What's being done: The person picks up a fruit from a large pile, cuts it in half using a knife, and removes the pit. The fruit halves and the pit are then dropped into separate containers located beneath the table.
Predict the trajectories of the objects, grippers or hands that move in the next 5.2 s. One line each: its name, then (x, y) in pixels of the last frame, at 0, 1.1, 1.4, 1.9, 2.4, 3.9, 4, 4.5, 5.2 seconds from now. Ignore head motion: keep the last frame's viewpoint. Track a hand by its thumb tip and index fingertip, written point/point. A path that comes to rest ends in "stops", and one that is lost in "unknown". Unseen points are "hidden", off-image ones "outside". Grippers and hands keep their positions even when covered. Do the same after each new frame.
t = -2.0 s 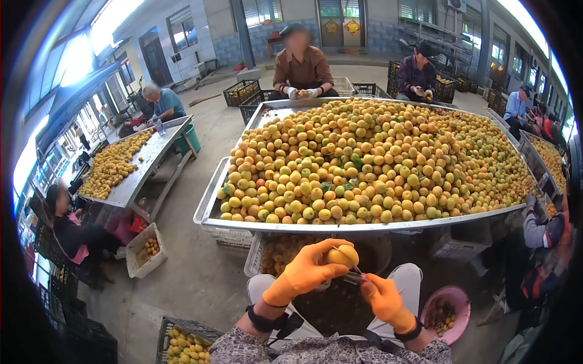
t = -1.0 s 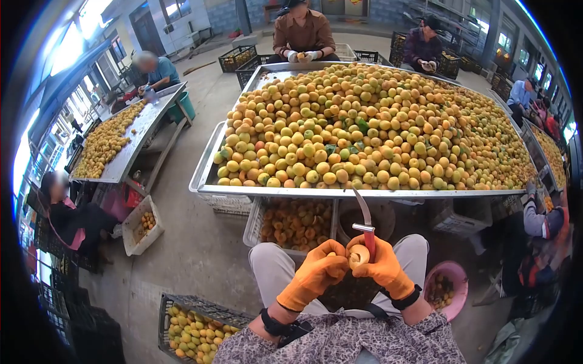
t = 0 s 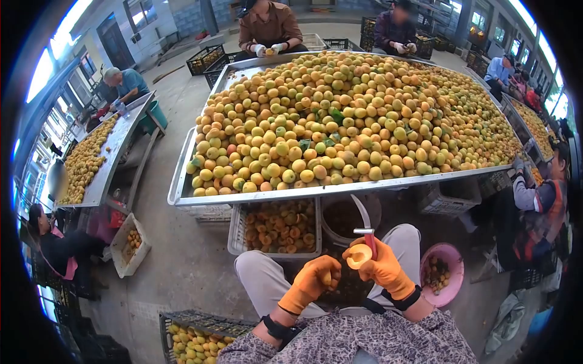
red-handled curved knife: (367, 231) (379, 202) (378, 197) (380, 203) (386, 205) (355, 237) (355, 231) (356, 250) (360, 272)
orange-yellow apricot: hidden hidden hidden hidden (341, 170) (342, 232) (337, 230) (328, 226) (357, 259)
left hand: (332, 268)/(340, 267) (309, 130)/(310, 126) (308, 137)/(307, 131) (316, 134)/(309, 123) (330, 171)/(342, 158) (339, 234)/(349, 221) (341, 234)/(345, 220) (312, 233)/(338, 211) (347, 277)/(366, 234)
right hand: (356, 269)/(352, 247) (382, 212)/(371, 214) (382, 207)/(372, 208) (384, 212)/(372, 214) (399, 217)/(377, 225) (359, 251)/(353, 254) (362, 244)/(354, 260) (366, 262)/(356, 271) (358, 284)/(355, 278)

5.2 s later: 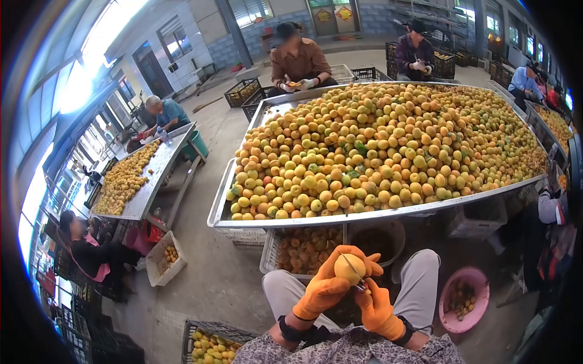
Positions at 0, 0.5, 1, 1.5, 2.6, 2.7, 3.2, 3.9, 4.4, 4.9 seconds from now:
red-handled curved knife: (362, 285) (375, 292) (374, 292) (376, 287) (376, 257) (361, 259) (355, 267) (351, 250) (352, 252) (340, 261)
orange-yellow apricot: (349, 268) (363, 278) (361, 278) (360, 275) (349, 264) (355, 270) (351, 274) (338, 275) stops
left hand: (336, 280)/(361, 251) (356, 299)/(377, 254) (360, 303)/(378, 259) (363, 299)/(376, 255) (340, 258)/(360, 246) (342, 257)/(363, 246) (353, 274)/(356, 261) (325, 273)/(328, 273) (333, 285)/(332, 283) (335, 277)/(346, 270)
right hand: (357, 294)/(359, 291) (369, 298)/(358, 283) (365, 297)/(359, 285) (370, 295)/(361, 286) (362, 281)/(369, 259) (354, 285)/(358, 254) (341, 288)/(348, 264) (341, 274)/(335, 268) (342, 273)/(340, 271) (338, 278)/(338, 264)

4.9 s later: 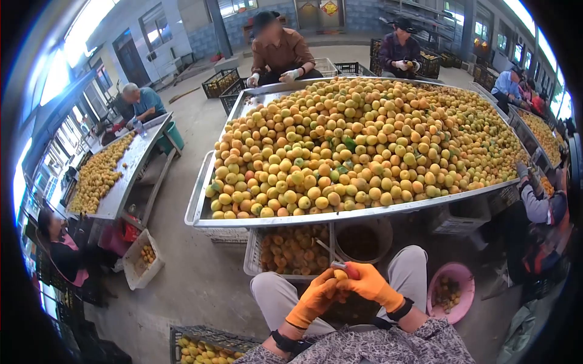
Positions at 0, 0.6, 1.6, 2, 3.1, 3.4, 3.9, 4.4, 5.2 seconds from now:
red-handled curved knife: (339, 264) (375, 244) (380, 242) (373, 266) (361, 284) (379, 280) (361, 280) (354, 281) (366, 301)
yellow-green apricot: hidden hidden (345, 216) (354, 264) (335, 276) (329, 271) (343, 260) (347, 264) (361, 290)
left hand: (334, 281)/(345, 272) (312, 181)/(310, 172) (335, 213)/(349, 206) (358, 278)/(362, 249) (335, 282)/(339, 258) (335, 281)/(334, 256) (324, 260)/(354, 249) (329, 262)/(358, 255) (362, 304)/(373, 269)
right hand: (339, 282)/(336, 266) (367, 260)/(362, 258) (394, 251)/(378, 266) (390, 278)/(377, 292) (378, 282)/(386, 307) (389, 287)/(382, 296) (372, 289)/(359, 301) (363, 293)/(351, 290) (369, 305)/(356, 281)

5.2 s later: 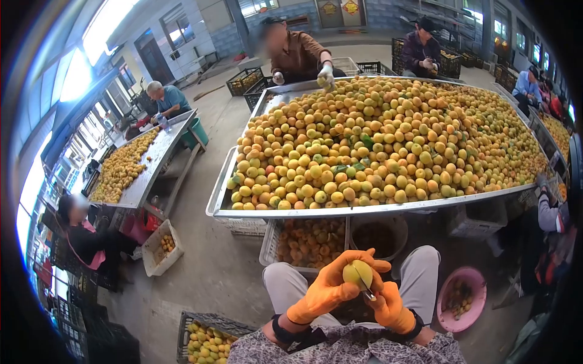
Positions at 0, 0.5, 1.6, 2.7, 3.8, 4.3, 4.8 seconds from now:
red-handled curved knife: (367, 292) (371, 297) (382, 301) (403, 262) (351, 257) (331, 285) (334, 271)
yellow-green apricot: (357, 275) (363, 278) (375, 284) (336, 263) (343, 268) (336, 281) (330, 282)
left hand: (354, 288)/(372, 257) (361, 295)/(383, 260) (376, 308)/(392, 265) (334, 263)/(347, 250) (342, 264)/(345, 248) (347, 287)/(341, 277) (331, 281)/(324, 268)
right hand: (369, 295)/(359, 272) (368, 299)/(361, 300) (373, 299)/(359, 289) (375, 288)/(379, 272) (336, 278)/(340, 259) (332, 293)/(332, 268) (330, 287)/(328, 270)

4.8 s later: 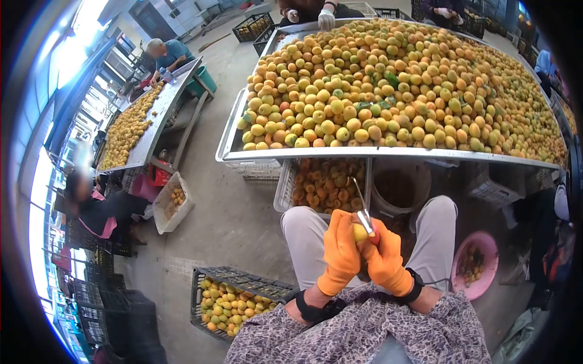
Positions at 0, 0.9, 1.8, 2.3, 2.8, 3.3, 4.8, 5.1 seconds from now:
red-handled curved knife: (366, 220) (355, 264) (350, 199) (369, 179) (347, 206) (384, 226) (407, 289) (419, 260)
yellow-green apricot: (360, 233) (359, 253) (347, 215) (331, 217) (327, 226) (335, 238) (368, 250) (365, 247)
left hand: (361, 232)/(353, 216) (359, 242)/(363, 233) (343, 219)/(335, 203) (320, 198)/(336, 207) (310, 202)/(334, 222) (329, 214)/(345, 237) (370, 231)/(378, 242) (357, 219)/(373, 240)
right hand: (360, 240)/(359, 218) (359, 268)/(354, 233) (344, 214)/(345, 206) (357, 187)/(349, 184) (346, 226)/(346, 218) (375, 245)/(376, 254) (371, 262)/(374, 254) (395, 246)/(387, 245)

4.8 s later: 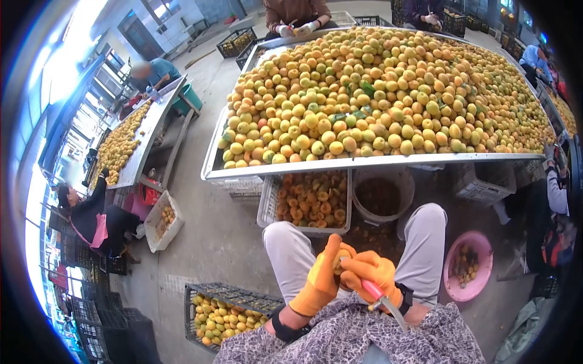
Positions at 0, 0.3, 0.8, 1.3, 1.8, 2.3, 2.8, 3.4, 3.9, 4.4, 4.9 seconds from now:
red-handled curved knife: (381, 299) (391, 270) (392, 264) (397, 240) (398, 250) (391, 242) (386, 220) (422, 182) (439, 183) (434, 164) (391, 214)
yellow apricot: hidden hidden hidden hidden hidden hidden hidden hidden hidden (392, 138) (368, 212)
left hand: (340, 244)/(351, 253) (327, 232)/(346, 252) (336, 238)/(349, 259) (347, 243)/(352, 265) (347, 247)/(348, 262) (344, 232)/(352, 247) (313, 154)/(305, 141) (355, 111)/(353, 103) (371, 97)/(365, 93) (381, 124)/(398, 131) (357, 192)/(377, 202)
right hand: (342, 274)/(345, 266) (363, 258)/(357, 257) (361, 255)/(355, 258) (361, 247)/(357, 255) (367, 247)/(360, 257) (365, 249)/(362, 258) (385, 234)/(381, 238) (416, 191)/(409, 193) (436, 186)/(427, 187) (441, 168)/(419, 181) (399, 220)/(382, 239)

